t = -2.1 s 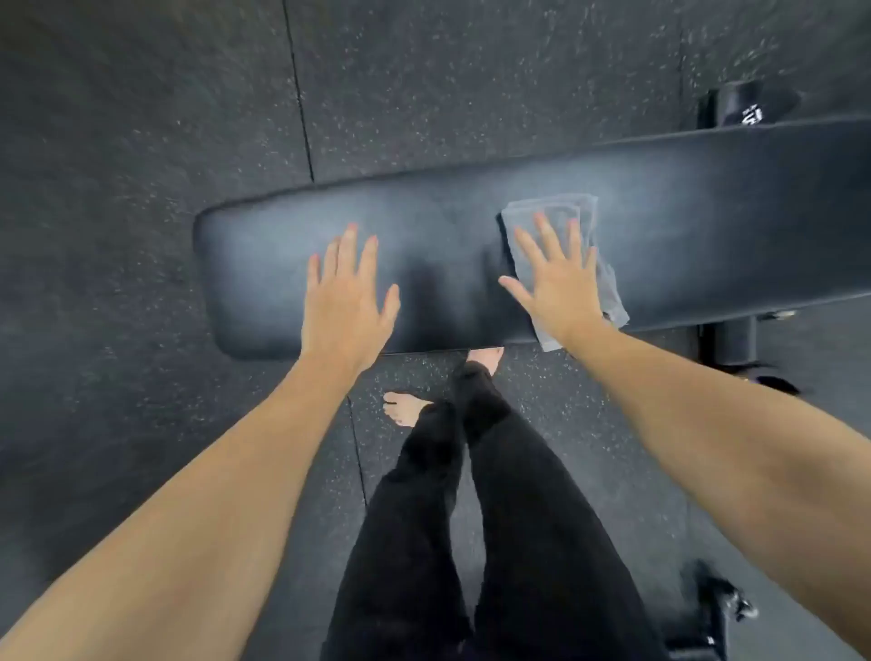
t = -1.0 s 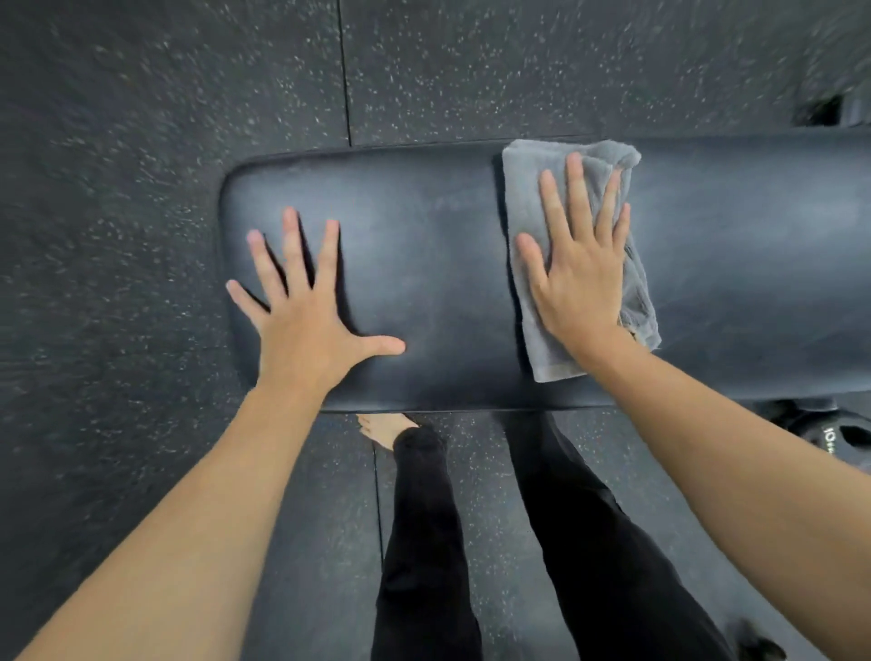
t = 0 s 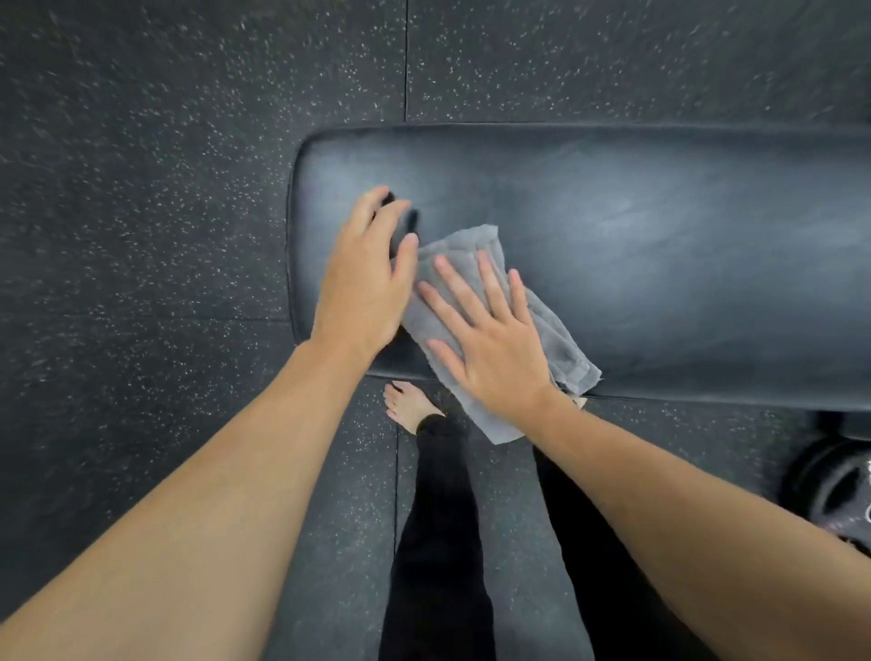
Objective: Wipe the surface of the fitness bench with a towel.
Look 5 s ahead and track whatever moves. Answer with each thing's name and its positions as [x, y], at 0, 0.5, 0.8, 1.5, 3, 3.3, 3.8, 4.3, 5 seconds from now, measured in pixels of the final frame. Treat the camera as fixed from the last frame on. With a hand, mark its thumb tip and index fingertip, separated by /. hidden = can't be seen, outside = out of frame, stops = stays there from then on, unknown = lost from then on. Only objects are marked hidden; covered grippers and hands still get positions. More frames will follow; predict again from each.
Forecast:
gray towel: [490, 331] [671, 252] [636, 189] [703, 348] [848, 369] outside outside outside outside
left hand: [406, 237]/[405, 201] [577, 366]/[529, 213] [580, 369]/[539, 209] [609, 290]/[638, 213] [769, 369]/[796, 209] [784, 367]/[812, 220] outside outside outside
right hand: [432, 335]/[431, 281] [624, 221]/[651, 172] [597, 162]/[608, 111] [652, 351]/[660, 298] [807, 357]/[833, 306] [869, 363]/outside outside outside outside

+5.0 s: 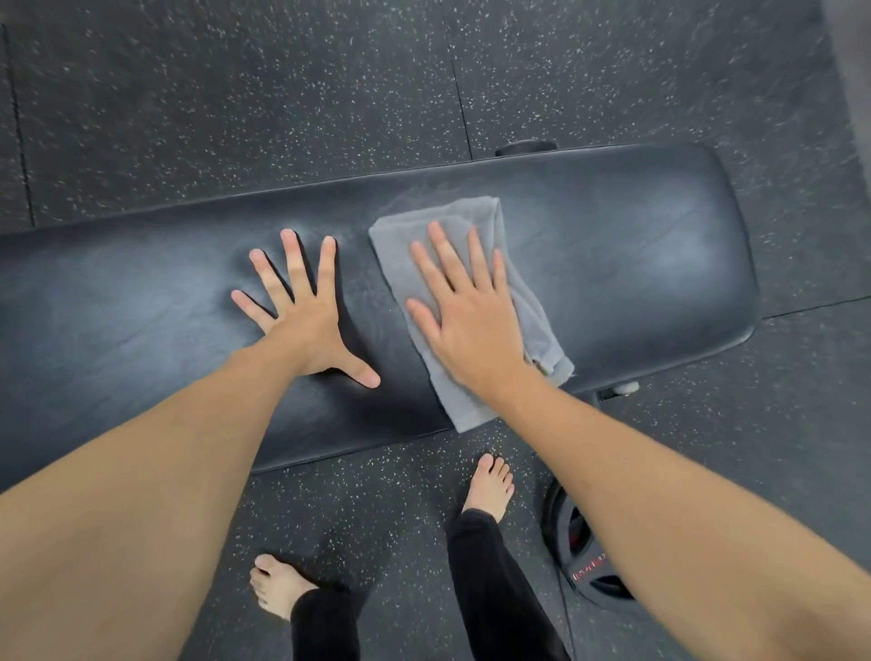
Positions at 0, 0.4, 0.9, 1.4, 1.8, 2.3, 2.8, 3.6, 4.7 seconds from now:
gray towel: [465, 308] [546, 366] [536, 237] [631, 254] [675, 321] [686, 200] [552, 204] [350, 236] [207, 253]
left hand: [389, 394]/[330, 242] [473, 330]/[437, 190] [507, 334]/[454, 191] [511, 339]/[464, 185] [511, 344]/[469, 188] [507, 338]/[458, 185] [505, 336]/[455, 181] [194, 386]/[110, 233] [112, 368]/[13, 252]
right hand: [414, 299]/[423, 246] [519, 381]/[528, 334] [491, 220]/[496, 176] [598, 228]/[610, 186] [651, 315]/[657, 273] [670, 135]/[659, 148] [518, 133]/[523, 152] [285, 176]/[319, 195] [134, 206]/[188, 221]

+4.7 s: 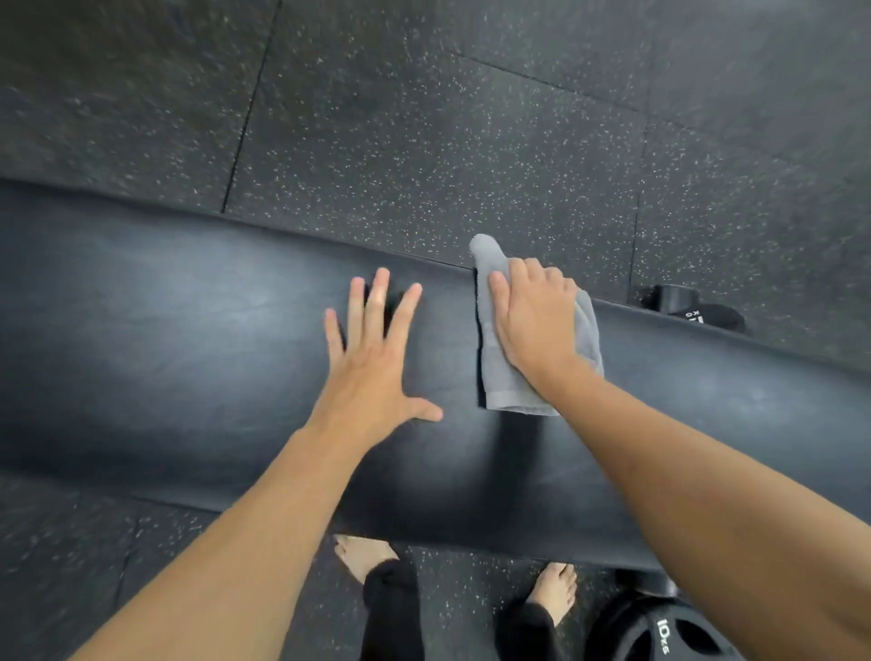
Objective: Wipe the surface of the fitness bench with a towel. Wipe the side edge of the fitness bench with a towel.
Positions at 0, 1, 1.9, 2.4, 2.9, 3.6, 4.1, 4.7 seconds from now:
gray towel: [535, 334] [483, 317] [338, 298] [82, 248] outside outside [140, 465] [298, 501]
left hand: [446, 417]/[408, 281] [266, 385]/[186, 222] [25, 386]/outside [36, 390]/outside outside outside [74, 429]/[73, 434] [355, 468]/[314, 424]
right hand: [501, 274]/[514, 294] [454, 250]/[469, 282] [294, 229]/[329, 252] outside/[60, 195] outside outside [111, 386]/[114, 358] [393, 451]/[376, 418]

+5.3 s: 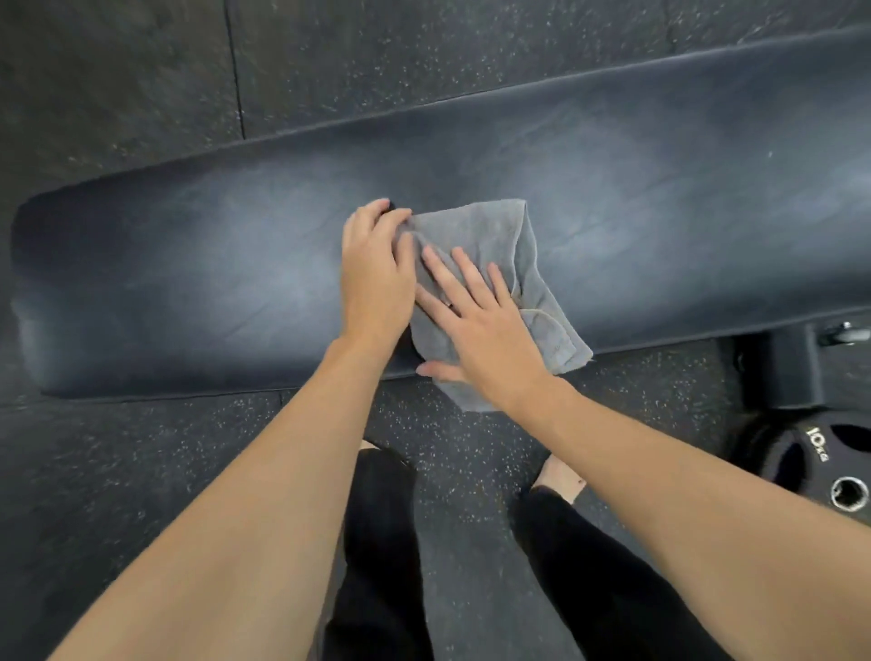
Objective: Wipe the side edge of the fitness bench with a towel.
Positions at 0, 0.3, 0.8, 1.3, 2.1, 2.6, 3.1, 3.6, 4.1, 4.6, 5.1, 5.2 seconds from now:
gray towel: [493, 297] [558, 304] [619, 341] [799, 311] outside outside outside outside outside outside outside [794, 90]
left hand: [398, 235]/[406, 215] [499, 249]/[505, 230] [725, 263]/[729, 236] outside [867, 237]/outside [859, 232]/outside [854, 233]/outside outside outside outside [851, 210]/[817, 89] [766, 211]/[717, 86]
right hand: [423, 374]/[414, 277] [533, 349]/[507, 301] [596, 414]/[598, 391] [814, 299]/[857, 307] outside outside outside outside outside outside [870, 10]/[858, 9] [755, 38]/[755, 27]

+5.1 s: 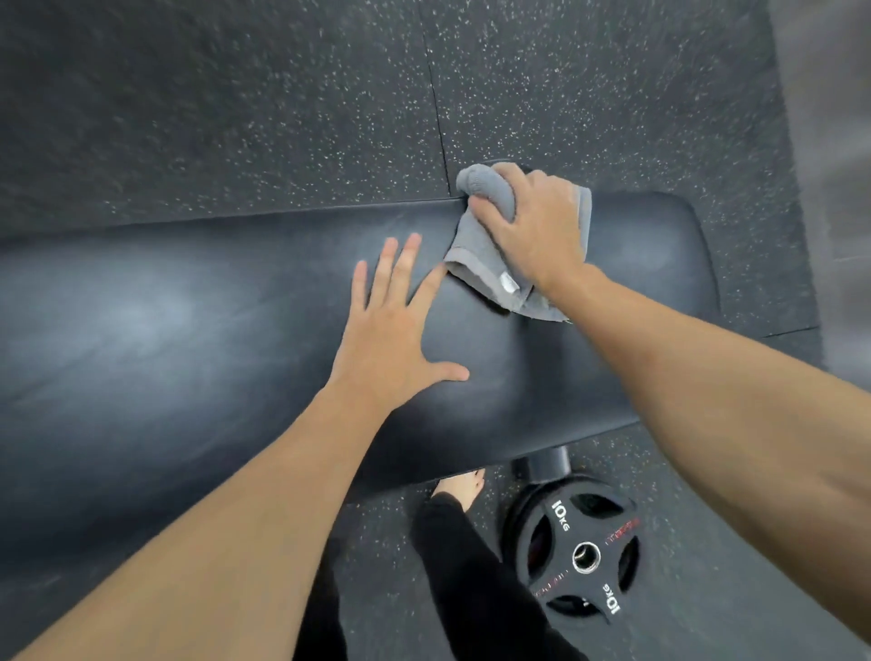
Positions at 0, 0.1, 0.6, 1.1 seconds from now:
gray towel: [517, 245] [432, 252] [344, 265] [81, 278]
left hand: [469, 375]/[440, 259] [391, 377]/[340, 251] [134, 438]/[16, 290] [132, 432]/[17, 303]
right hand: [477, 192]/[489, 180] [378, 206]/[399, 185] [298, 239]/[317, 202] outside

